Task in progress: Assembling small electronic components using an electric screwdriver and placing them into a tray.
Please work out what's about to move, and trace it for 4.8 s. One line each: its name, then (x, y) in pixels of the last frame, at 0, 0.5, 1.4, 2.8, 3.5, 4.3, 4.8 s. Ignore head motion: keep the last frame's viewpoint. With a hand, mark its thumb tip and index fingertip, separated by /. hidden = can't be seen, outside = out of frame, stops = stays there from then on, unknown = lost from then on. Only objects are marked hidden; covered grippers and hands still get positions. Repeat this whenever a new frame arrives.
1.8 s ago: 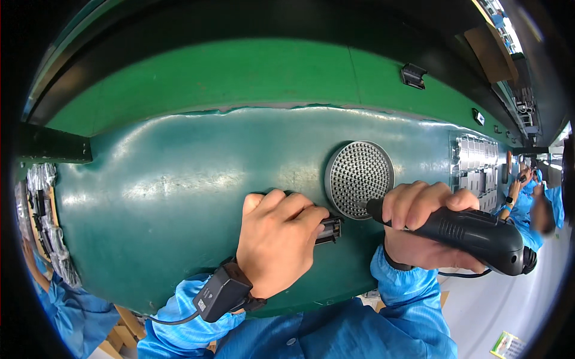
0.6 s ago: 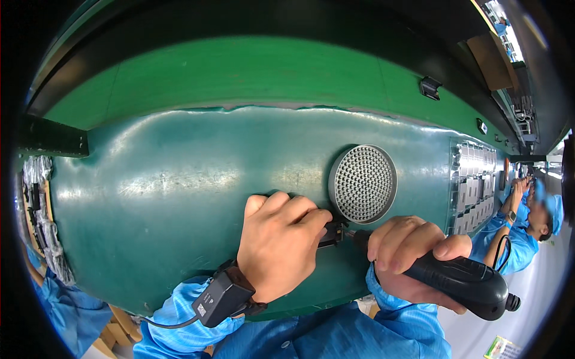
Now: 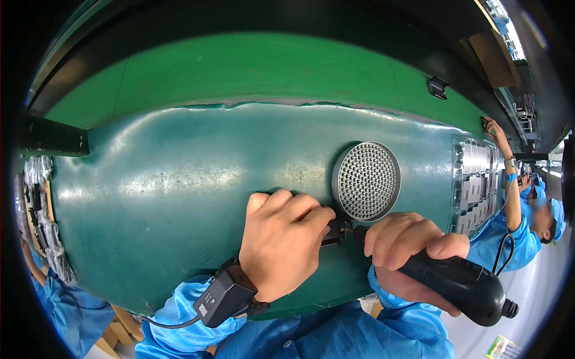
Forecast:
black electric screwdriver: (434, 269) (416, 297) (428, 279) (390, 294) (377, 303) (473, 211) (470, 233)
small black and white electronic device: (329, 232) (330, 233) (328, 231) hidden hidden (323, 251) (320, 245)
right hand: (457, 319)/(443, 247) (382, 297)/(407, 277) (443, 314)/(421, 253) (404, 330)/(397, 323) (375, 335)/(376, 332) (513, 214)/(497, 179) (489, 248)/(468, 205)

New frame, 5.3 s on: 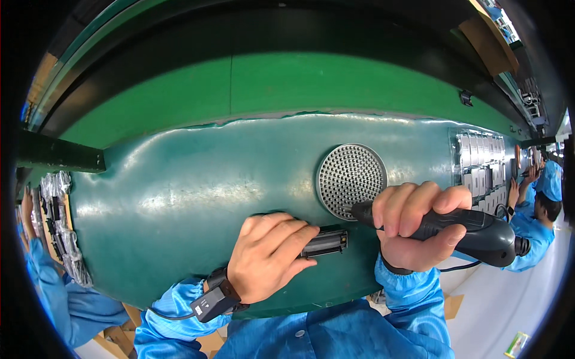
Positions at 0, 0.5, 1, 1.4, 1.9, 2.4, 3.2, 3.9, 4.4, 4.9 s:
black electric screwdriver: (442, 227) (436, 224) (438, 218) (439, 243) (388, 280) (384, 275) (428, 270) (426, 234) (424, 276) (381, 287)
right hand: (465, 247)/(443, 198) (442, 238)/(429, 193) (416, 231)/(424, 187) (471, 265)/(457, 219) (401, 322)/(402, 269) (391, 317)/(400, 261) (443, 306)/(443, 256) (435, 253)/(427, 206) (458, 312)/(449, 258) (382, 321)/(383, 272)

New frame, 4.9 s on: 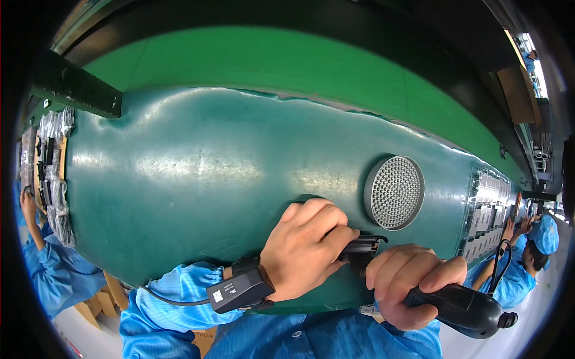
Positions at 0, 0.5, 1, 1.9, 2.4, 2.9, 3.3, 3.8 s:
black electric screwdriver: (431, 294) (419, 316) (482, 255) (452, 169) (449, 162) (447, 162) stops
small black and white electronic device: (354, 247) (355, 247) (372, 254) (424, 58) hidden hidden hidden hidden
left hand: (332, 264)/(356, 236) (329, 262)/(356, 232) (323, 259)/(342, 232) (271, 72)/(275, 34) (319, 144)/(320, 119) (323, 144)/(325, 119) stops
right hand: (431, 325)/(432, 281) (388, 340)/(409, 296) (510, 264)/(499, 247) (476, 168)/(465, 159) (467, 155)/(459, 154) (466, 155)/(457, 151) (464, 152)/(455, 147) (461, 154)/(453, 143)

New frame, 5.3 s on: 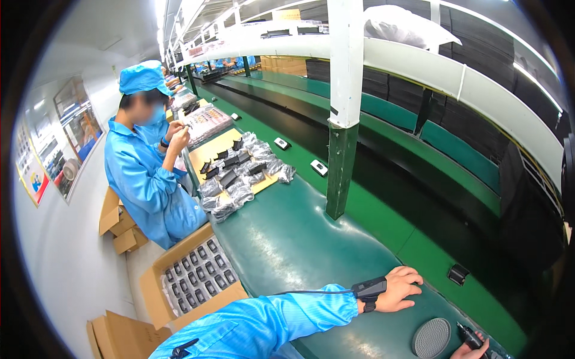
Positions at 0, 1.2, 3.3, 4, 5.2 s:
black electric screwdriver: (473, 341) (471, 340) (473, 343) (473, 345) outside
small black and white electronic device: (319, 167) (319, 167) hidden hidden (393, 346)
right hand: (488, 338)/(485, 331) (489, 337)/(484, 330) (487, 338)/(484, 332) (491, 338)/(484, 335) outside/(465, 356)

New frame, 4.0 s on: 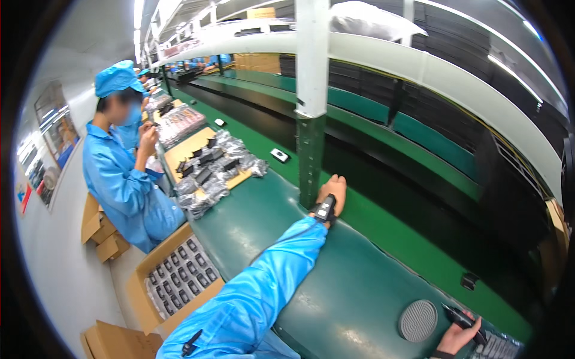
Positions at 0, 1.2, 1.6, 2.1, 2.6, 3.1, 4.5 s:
black electric screwdriver: (464, 323) (448, 341) (451, 337) (450, 345) (428, 349) (422, 348) (452, 334)
left hand: (337, 187)/(340, 181) (371, 333)/(380, 327) (372, 332)/(381, 326) (372, 332)/(380, 326) (371, 333)/(381, 326) (371, 334)/(382, 327) (361, 344)/(383, 325)
right hand: (481, 315)/(473, 312) (449, 358)/(455, 333) (453, 348)/(453, 328) outside/(463, 338) outside/(430, 346) outside/(422, 343) (457, 343)/(455, 326)

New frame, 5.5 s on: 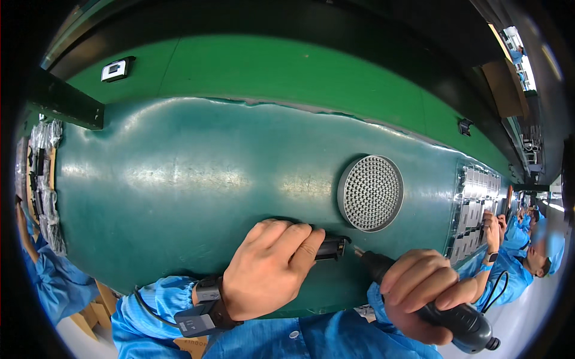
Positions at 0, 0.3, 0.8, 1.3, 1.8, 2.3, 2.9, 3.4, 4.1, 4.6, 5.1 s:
black electric screwdriver: (429, 300) (424, 300) (434, 288) (436, 296) (420, 310) (427, 300) (453, 272) (450, 265) (450, 265) (409, 311) (406, 310)
small black and white electronic device: (323, 248) (324, 247) (315, 247) (321, 250) (324, 249) (332, 251) (320, 248) (319, 251) (326, 255) (331, 254) (336, 255)
left hand: (304, 265)/(319, 236) (304, 265)/(318, 235) (319, 274)/(336, 251) (323, 286)/(326, 273) (315, 270)/(327, 236) (320, 271)/(332, 238) (311, 274)/(321, 230) (301, 271)/(316, 241) (310, 270)/(329, 245) (314, 269)/(335, 243) (316, 272)/(339, 245)
right hand: (441, 344)/(447, 299) (427, 347)/(434, 299) (466, 318)/(452, 281) (463, 329)/(448, 291) outside/(437, 313) (412, 342)/(425, 294) (468, 309)/(469, 259) (458, 294)/(454, 241) (466, 290)/(457, 239) (410, 357)/(419, 310) (402, 356)/(410, 306)

